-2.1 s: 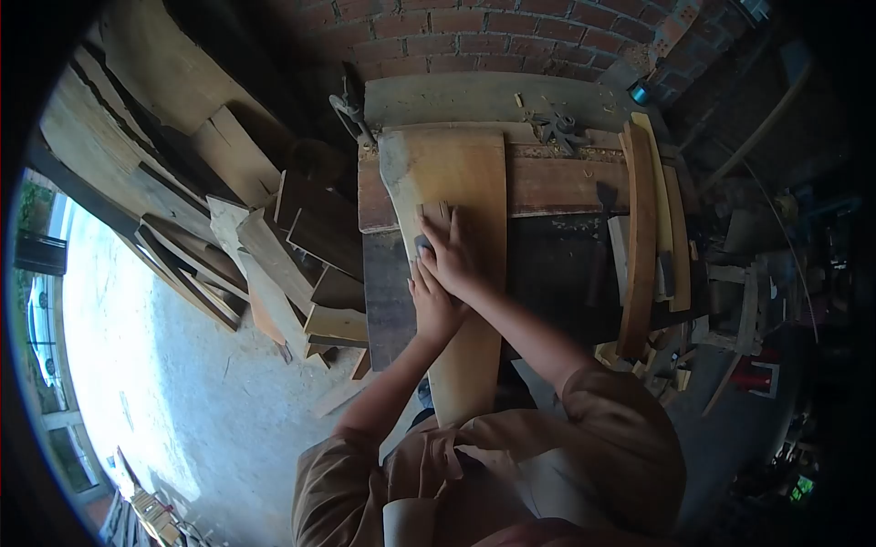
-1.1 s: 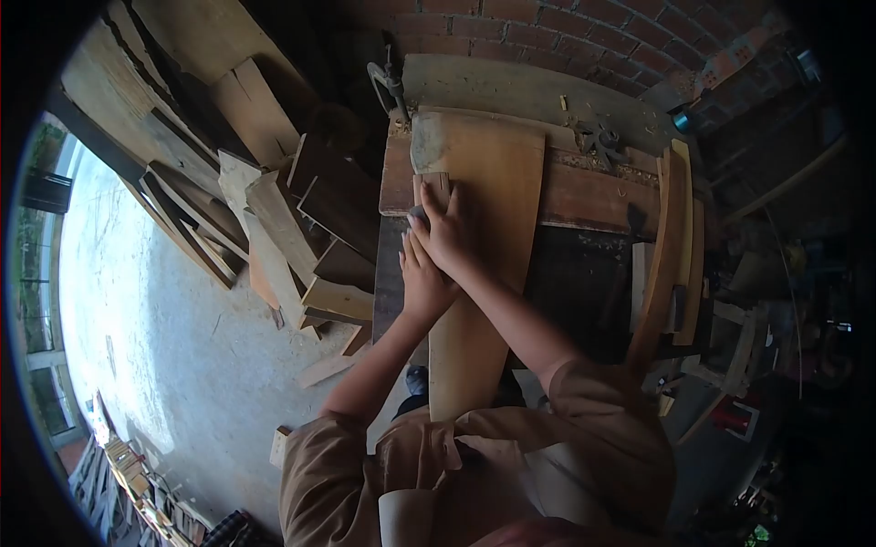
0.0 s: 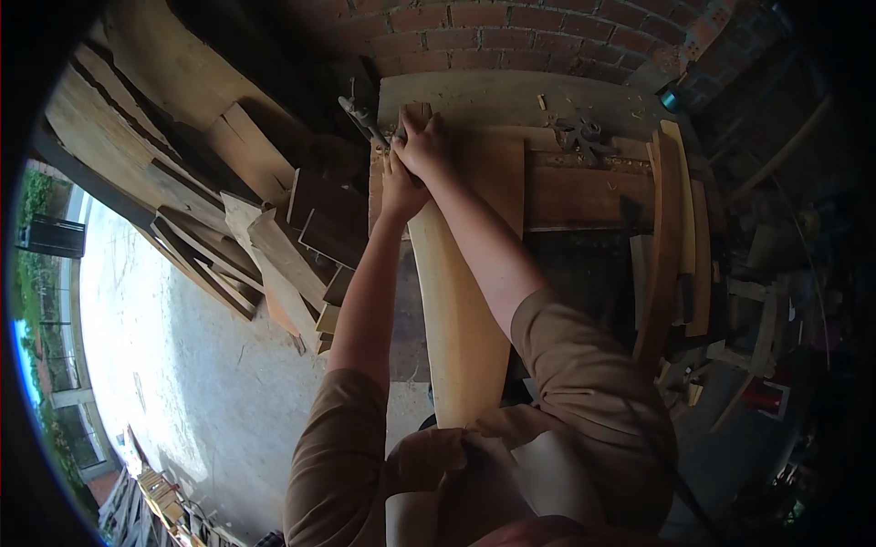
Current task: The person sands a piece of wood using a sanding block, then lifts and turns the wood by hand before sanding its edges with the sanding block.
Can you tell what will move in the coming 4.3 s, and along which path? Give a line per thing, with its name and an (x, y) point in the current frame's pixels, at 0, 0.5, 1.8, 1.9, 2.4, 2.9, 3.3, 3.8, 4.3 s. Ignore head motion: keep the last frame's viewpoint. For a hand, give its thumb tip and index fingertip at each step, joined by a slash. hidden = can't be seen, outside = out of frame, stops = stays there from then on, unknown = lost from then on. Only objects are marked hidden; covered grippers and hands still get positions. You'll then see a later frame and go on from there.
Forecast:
wooden sanding block with gray sandpaper: (413, 131) (455, 322) (458, 316) (458, 313) (457, 311) (466, 351) (466, 178) (474, 305) (486, 187)
left hand: (443, 183)/(398, 141) (480, 389)/(437, 344) (477, 371)/(433, 326) (478, 363)/(434, 320) (480, 352)/(431, 313) (484, 390)/(448, 354) (493, 213)/(447, 175) (495, 352)/(457, 309) (517, 233)/(470, 189)
right hand: (397, 138)/(408, 108) (439, 340)/(445, 306) (440, 318)/(466, 285) (445, 314)/(480, 281) (432, 313)/(464, 274) (452, 349)/(476, 320) (447, 174)/(467, 143) (452, 306)/(480, 271) (468, 185)/(489, 154)

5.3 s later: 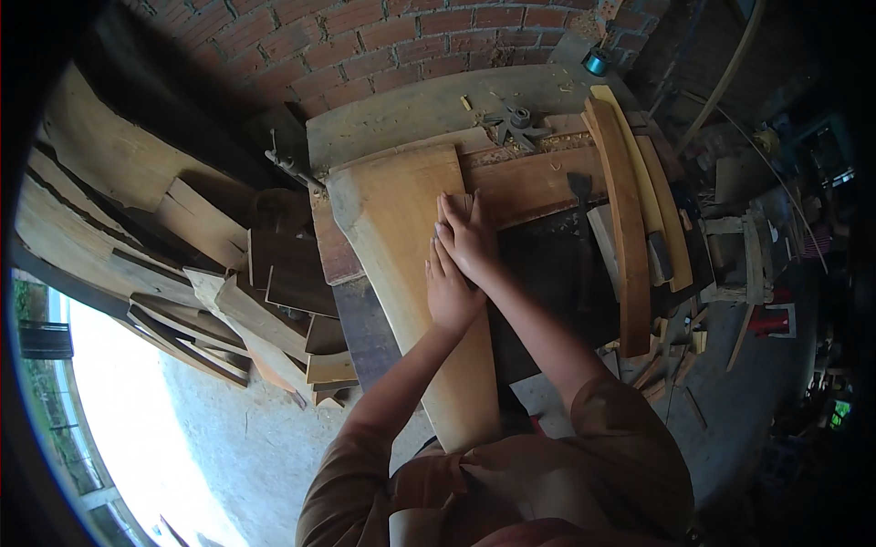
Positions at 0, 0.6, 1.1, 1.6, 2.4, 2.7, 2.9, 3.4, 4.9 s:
wooden sanding block with gray sandpaper: (456, 228) (473, 304) (462, 283) (426, 211) (394, 174) (411, 240) (442, 362) (384, 211) (374, 269)
left hand: (488, 271)/(440, 235) (500, 349)/(457, 312) (494, 327)/(444, 291) (463, 246)/(410, 217) (427, 205)/(377, 184) (446, 277)/(394, 250) (471, 401)/(426, 373) (418, 245)/(367, 223) (412, 307)/(358, 284)
right hand: (439, 227)/(444, 194) (455, 304)/(464, 268) (445, 284)/(451, 247) (409, 211)/(413, 175) (375, 175)/(376, 147) (394, 241)/(394, 206) (428, 366)/(428, 334) (367, 214)/(365, 183) (355, 277)/(352, 245)

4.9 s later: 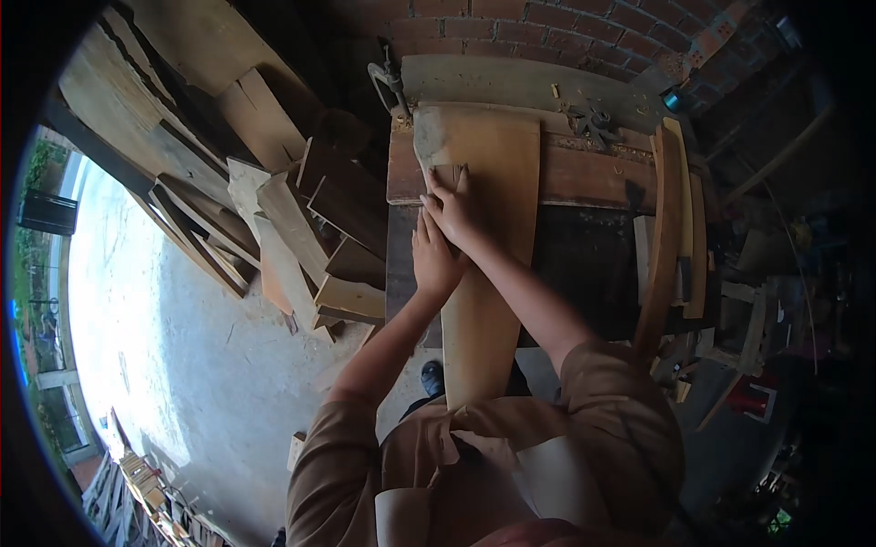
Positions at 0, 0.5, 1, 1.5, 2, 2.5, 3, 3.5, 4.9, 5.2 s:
wooden sanding block with gray sandpaper: (445, 197) (440, 190) (446, 195) (464, 196) (460, 147) (479, 218) (472, 173) (491, 211) (507, 139) (508, 290)
left hand: (468, 243)/(426, 205) (469, 235)/(422, 198) (473, 242)/(426, 207) (490, 244)/(444, 204) (485, 195)/(440, 154) (501, 272)/(461, 225) (494, 222)/(454, 182) (513, 262)/(473, 214) (531, 176)/(491, 145) (528, 340)/(491, 297)
right hand: (423, 200)/(430, 169) (420, 194)/(425, 165) (428, 202)/(431, 171) (448, 199)/(450, 171) (445, 150)/(450, 122) (463, 219)/(473, 189) (457, 176)/(476, 137) (477, 206)/(512, 170) (492, 135)/(515, 100) (491, 287)/(522, 249)

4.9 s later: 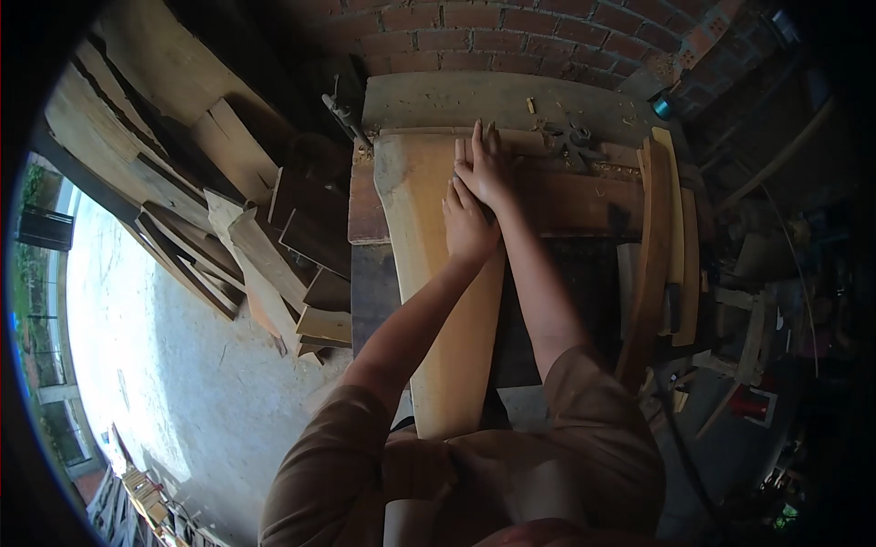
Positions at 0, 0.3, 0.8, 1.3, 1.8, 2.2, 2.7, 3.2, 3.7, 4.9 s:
wooden sanding block with gray sandpaper: (471, 168) (472, 335) (484, 127) (486, 298) (494, 112) (488, 300) (500, 117) (484, 347) (491, 128) (461, 199)
left hand: (498, 208)/(453, 178) (495, 384)/(453, 343) (514, 164)/(469, 129) (494, 342)/(467, 305) (510, 140)/(478, 108) (492, 341)/(469, 308) (515, 141)/(482, 113) (484, 388)/(465, 358) (503, 165)/(473, 126) (481, 249)/(444, 202)
right hand: (456, 164)/(480, 123) (454, 332)/(486, 293) (465, 122)/(494, 88) (468, 301)/(485, 273) (478, 107)/(492, 92) (474, 306)/(490, 283) (489, 111)/(498, 108) (471, 360)/(485, 335) (478, 121)/(493, 115) (446, 205)/(463, 179)

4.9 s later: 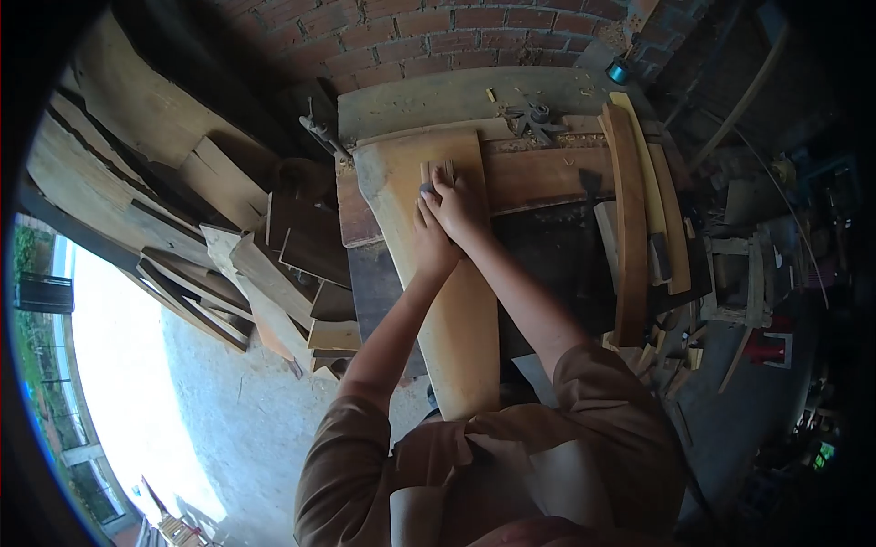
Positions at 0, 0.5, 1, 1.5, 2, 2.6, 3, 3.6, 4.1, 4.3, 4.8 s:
wooden sanding block with gray sandpaper: (438, 189) (437, 309) (383, 130) (422, 323) (361, 151) (430, 338) (383, 167) (447, 338) (412, 150) (417, 162) (450, 304)
left hand: (465, 231)/(423, 194) (460, 348)/(422, 321) (409, 159)/(366, 136) (452, 366)/(411, 335) (392, 182)/(346, 161) (454, 379)/(413, 347) (416, 199)/(368, 176) (468, 373)/(427, 345) (442, 185)/(395, 158) (445, 198)/(398, 168) (474, 343)/(435, 312)
right hand: (426, 196)/(437, 170) (426, 316)/(433, 288) (370, 135)/(381, 118) (411, 336)/(415, 307) (349, 158)/(357, 138) (420, 350)/(426, 322) (372, 177)/(379, 155) (439, 349)/(447, 325) (400, 155)/(411, 138) (408, 168)/(419, 152) (444, 314)/(452, 290)

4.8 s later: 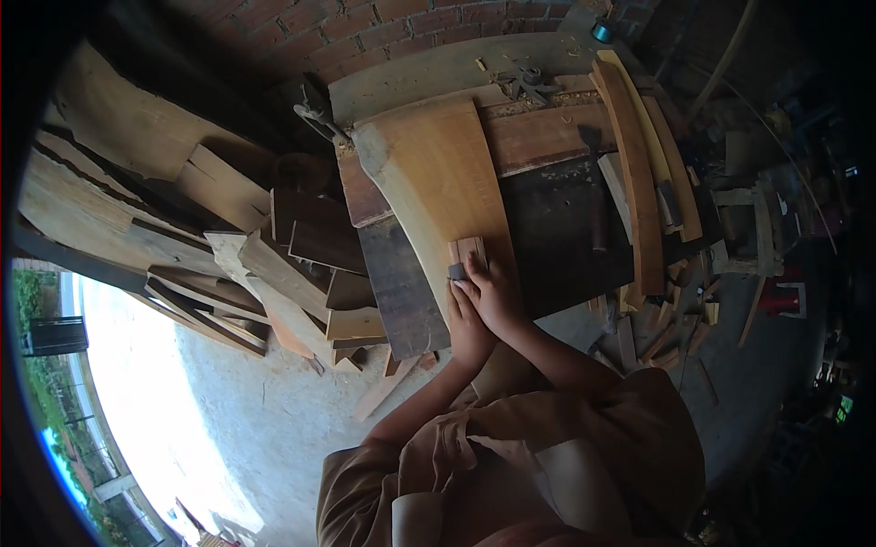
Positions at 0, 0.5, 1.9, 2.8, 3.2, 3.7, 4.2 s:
wooden sanding block with gray sandpaper: (468, 269) (442, 114) (477, 281) (475, 282) (475, 282) (475, 281) (470, 238)
left hand: (496, 307)/(455, 279) (474, 146)/(426, 122) (503, 318)/(451, 286) (501, 320)/(451, 288) (503, 321)/(451, 289) (502, 319)/(450, 287) (493, 266)/(462, 242)
right hand: (464, 280)/(469, 254) (432, 120)/(438, 104) unknown

